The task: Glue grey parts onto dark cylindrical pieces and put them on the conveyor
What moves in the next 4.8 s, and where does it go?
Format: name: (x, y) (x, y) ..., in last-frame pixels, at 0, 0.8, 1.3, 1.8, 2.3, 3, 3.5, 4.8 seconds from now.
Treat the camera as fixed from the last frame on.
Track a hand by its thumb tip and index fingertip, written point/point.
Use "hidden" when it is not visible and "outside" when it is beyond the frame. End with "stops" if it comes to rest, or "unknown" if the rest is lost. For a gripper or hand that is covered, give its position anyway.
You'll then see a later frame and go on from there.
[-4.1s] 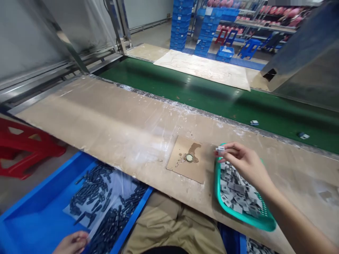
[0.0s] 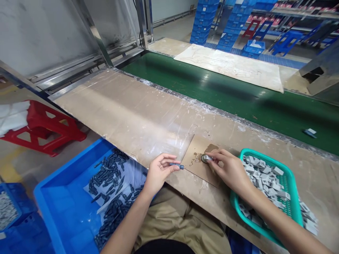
grey plastic part: (208, 158) (212, 171) (208, 178) (205, 171) (212, 161) (320, 132) stops
dark cylindrical piece: (178, 166) (198, 174) (199, 177) (199, 168) (206, 158) (315, 128) stops
grey plastic part: hidden hidden hidden hidden hidden hidden (259, 160) (213, 173)
dark cylindrical piece: hidden hidden hidden hidden hidden hidden (140, 185) (198, 172)
left hand: (181, 167)/(176, 159) (196, 170)/(196, 163) (200, 175)/(192, 175) (202, 172)/(206, 171) (204, 162)/(200, 149) (146, 189)/(151, 186) (144, 185)/(143, 182) (202, 172)/(199, 167)
right hand: (209, 159)/(205, 156) (213, 175)/(211, 164) (211, 184)/(206, 173) (208, 177)/(204, 167) (214, 159)/(211, 154) (254, 158)/(252, 158) (263, 159)/(253, 155) (214, 177)/(212, 168)

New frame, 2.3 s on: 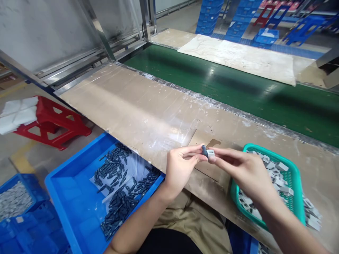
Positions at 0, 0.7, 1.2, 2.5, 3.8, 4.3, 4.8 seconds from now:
grey plastic part: (211, 154) (326, 122) stops
dark cylindrical piece: (204, 151) (321, 118) stops
grey plastic part: hidden hidden (259, 153) (211, 165) (313, 119) stops
dark cylindrical piece: hidden hidden (140, 176) (196, 164) (317, 118) stops
grey plastic part: hidden hidden hidden hidden (254, 159) (270, 155) (216, 151)
dark cylindrical piece: hidden hidden hidden hidden hidden (136, 182) (164, 173)
left hand: (203, 155)/(199, 142) (147, 182)/(152, 179) (145, 177)/(144, 174) (201, 164)/(198, 160) unknown
right hand: (214, 152)/(211, 147) (255, 153)/(254, 152) (264, 152)/(255, 149) (212, 169)/(211, 161) (245, 161)/(245, 159) (261, 158)/(253, 150) (216, 153)/(216, 148)

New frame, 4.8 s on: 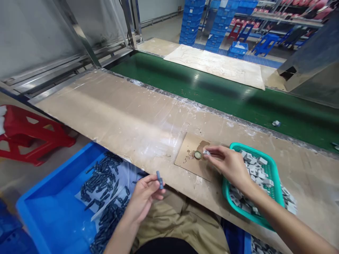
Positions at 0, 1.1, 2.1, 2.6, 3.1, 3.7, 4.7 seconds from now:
grey plastic part: (207, 153) (199, 161) (286, 130) stops
dark cylindrical piece: (159, 180) (196, 159) (283, 129) stops
grey plastic part: hidden hidden (240, 152) (220, 150) (197, 155) (198, 171) (276, 135)
dark cylindrical piece: hidden hidden hidden (123, 197) (160, 178) (188, 167) (275, 135)
left hand: (161, 181)/(161, 179) (200, 164)/(198, 160) (131, 215)/(131, 213) (127, 197)/(127, 193) (163, 181)/(163, 175) (196, 174)/(191, 161) (136, 202)/(139, 198)
right hand: (207, 155)/(207, 150) (204, 162)/(204, 155) (241, 156)/(236, 153) (221, 154)/(218, 146) (200, 157)/(197, 154) (201, 174)/(201, 168) (241, 164)/(237, 159)

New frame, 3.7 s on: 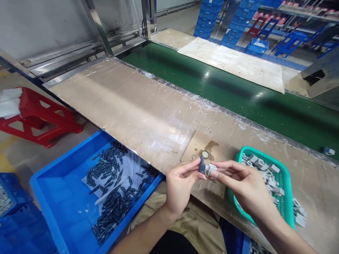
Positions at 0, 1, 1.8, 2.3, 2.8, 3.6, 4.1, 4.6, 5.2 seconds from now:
grey plastic part: (212, 170) (317, 140) stops
dark cylindrical piece: (202, 165) (316, 140) stops
grey plastic part: hidden (258, 161) (228, 152) (210, 153) (206, 171) (212, 146) (316, 138) stops
dark cylindrical piece: hidden hidden hidden (136, 187) (189, 168) (207, 144) (311, 137) stops
grey plastic part: hidden hidden hidden hidden hidden hidden hidden (266, 163) (256, 157)
left hand: (206, 173)/(202, 160) (139, 192)/(141, 189) (132, 190)/(132, 192) (136, 190)/(141, 184) (198, 171)/(195, 160) (204, 166)/(200, 148) (137, 189)/(139, 184) (141, 189)/(142, 187) (138, 186)/(138, 182)
right hand: (212, 174)/(211, 167) (251, 168)/(247, 163) (222, 155)/(217, 146) (211, 155)/(208, 151) (210, 177)/(210, 169) (215, 146)/(216, 143) (266, 142)/(269, 148) (254, 156)/(257, 161) (247, 156)/(240, 155)

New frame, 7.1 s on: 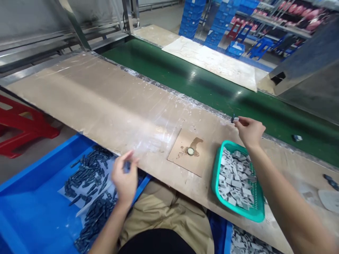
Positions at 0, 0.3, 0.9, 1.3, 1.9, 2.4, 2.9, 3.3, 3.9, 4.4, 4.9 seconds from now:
grey plastic part: (236, 120) (277, 141) stops
dark cylindrical piece: (233, 119) (274, 139) stops
grey plastic part: hidden hidden (230, 150) (193, 154) (199, 151) (183, 181) (184, 172) (200, 142) (270, 122) stops
dark cylindrical piece: hidden hidden hidden (109, 193) (113, 198) (168, 170) (175, 170) (195, 140) (272, 127) stops
grey plastic part: hidden hidden hidden hidden hidden hidden hidden hidden hidden (239, 156) (195, 150)
dark cylindrical piece: hidden hidden hidden hidden hidden hidden hidden hidden hidden (117, 194) (128, 191)
left hand: (140, 159)/(134, 151) (122, 200)/(124, 194) (115, 198)/(120, 197) (117, 194)/(112, 193) (117, 194)/(117, 190) (174, 164)/(173, 161) (186, 166)/(181, 159) (179, 159)/(173, 149) (122, 207)/(124, 202) (124, 194)/(120, 194) (134, 190)/(133, 185)
right hand: (232, 120)/(232, 121) (245, 139)/(247, 145) (228, 151)/(221, 142) (195, 152)/(192, 150) (201, 152)/(201, 148) (192, 181)/(194, 174) (189, 175)/(194, 172) (202, 142)/(206, 142) (237, 149)/(243, 153) (233, 160)/(231, 152) (196, 151)/(194, 147)

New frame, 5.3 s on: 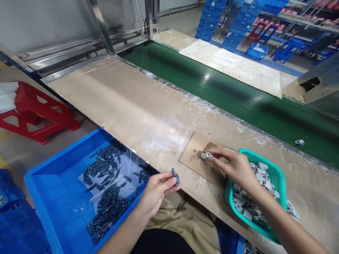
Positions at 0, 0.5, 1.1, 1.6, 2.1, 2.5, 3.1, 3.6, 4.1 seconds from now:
grey plastic part: (209, 155) (206, 156) (210, 171) (311, 143) stops
dark cylindrical piece: (175, 176) (184, 172) (205, 169) (309, 153) stops
grey plastic part: hidden hidden hidden hidden (248, 165) (247, 162) (210, 154) (208, 155) (211, 177)
dark cylindrical piece: hidden hidden hidden hidden hidden hidden (122, 191) (152, 189) (197, 171)
left hand: (177, 179)/(177, 174) (187, 174)/(184, 169) (212, 173)/(207, 169) (129, 176)/(126, 169) (119, 209)/(125, 200) (115, 205)/(122, 200) (124, 192)/(122, 192) (159, 190)/(152, 188) (205, 179)/(193, 172)
right hand: (211, 157)/(207, 153) (209, 158)/(206, 155) (211, 179)/(210, 171) (276, 130)/(277, 128) (248, 163)/(245, 164) (250, 163)/(246, 160) (210, 155)/(206, 151) (209, 158)/(209, 155) (209, 186)/(213, 180)

